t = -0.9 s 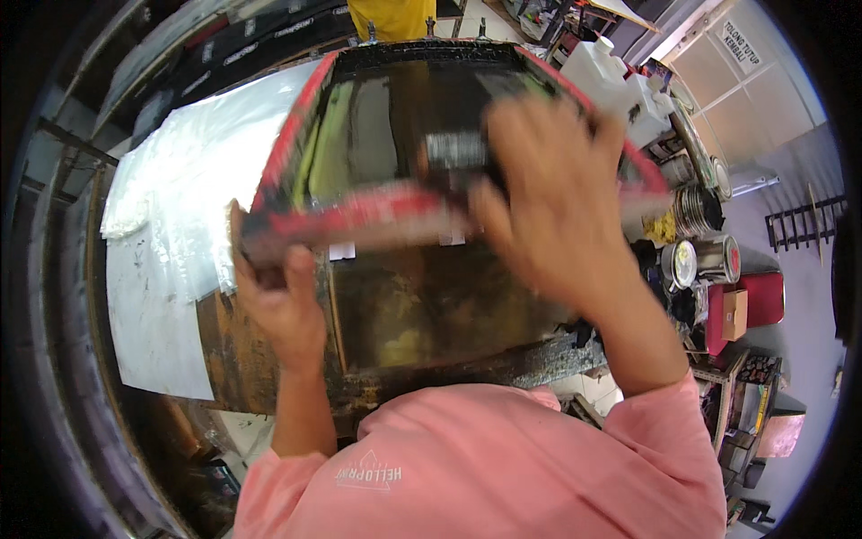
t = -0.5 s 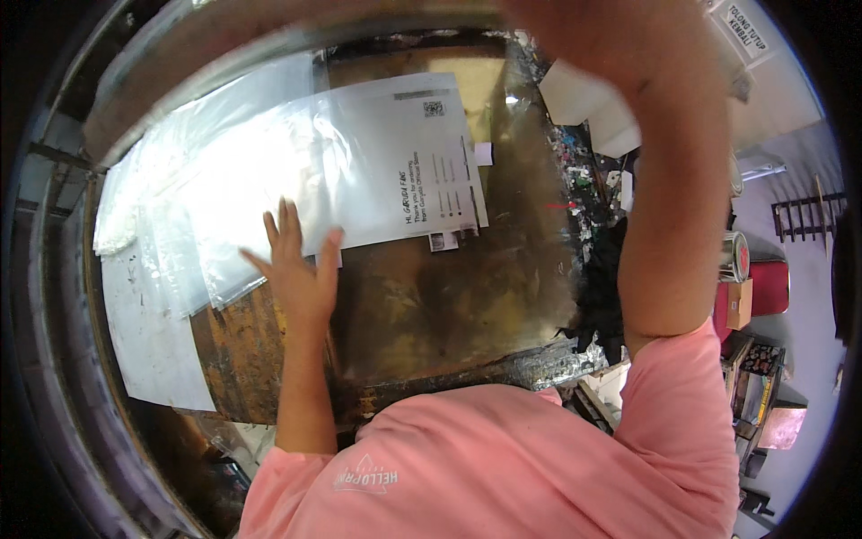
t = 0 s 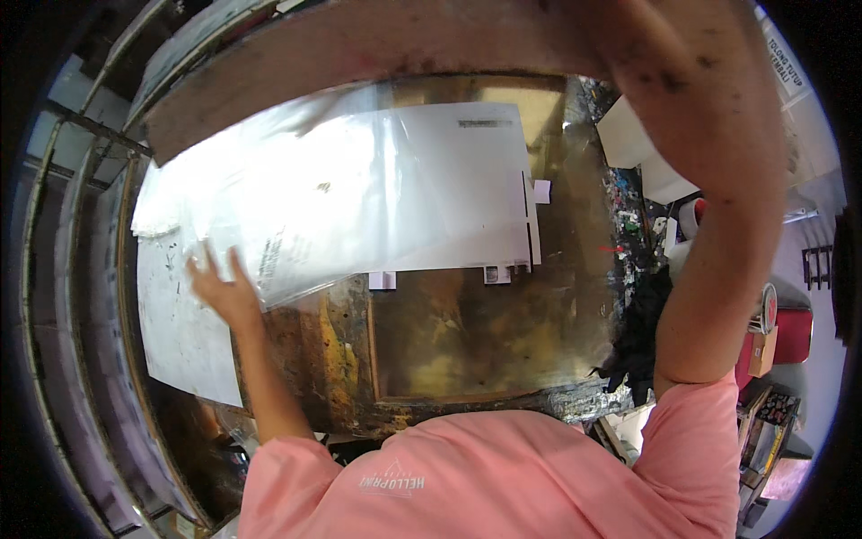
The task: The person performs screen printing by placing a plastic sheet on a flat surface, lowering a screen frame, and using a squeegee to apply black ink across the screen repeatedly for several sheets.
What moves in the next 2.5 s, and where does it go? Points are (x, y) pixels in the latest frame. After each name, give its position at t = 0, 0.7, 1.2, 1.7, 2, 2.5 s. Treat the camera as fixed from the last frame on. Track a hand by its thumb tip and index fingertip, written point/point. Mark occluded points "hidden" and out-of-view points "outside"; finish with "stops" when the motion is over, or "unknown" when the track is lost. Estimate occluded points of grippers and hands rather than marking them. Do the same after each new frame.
red screen printing frame: (404, 34) (503, 90) (556, 79) (513, 52) (501, 172) (489, 191)
ink-stained squeegee: (565, 51) (559, 24) outside outside (526, 202) (500, 90)
clear plastic sheet with black print: (229, 222) (169, 310) (169, 310) (169, 310) (169, 310) hidden
blank clear plastic sheet: (317, 195) (374, 213) (420, 194) (395, 186) (309, 187) (309, 187)
left hand: (229, 252)/(201, 243) (435, 227)/(424, 222) (530, 298)/(497, 226) (533, 301)/(505, 236) (399, 312)/(329, 227) (423, 351)/(369, 294)
right hand: outside (528, 8)/(602, 28) (559, 1)/(627, 37) outside (545, 237)/(537, 174) (498, 104)/(490, 81)

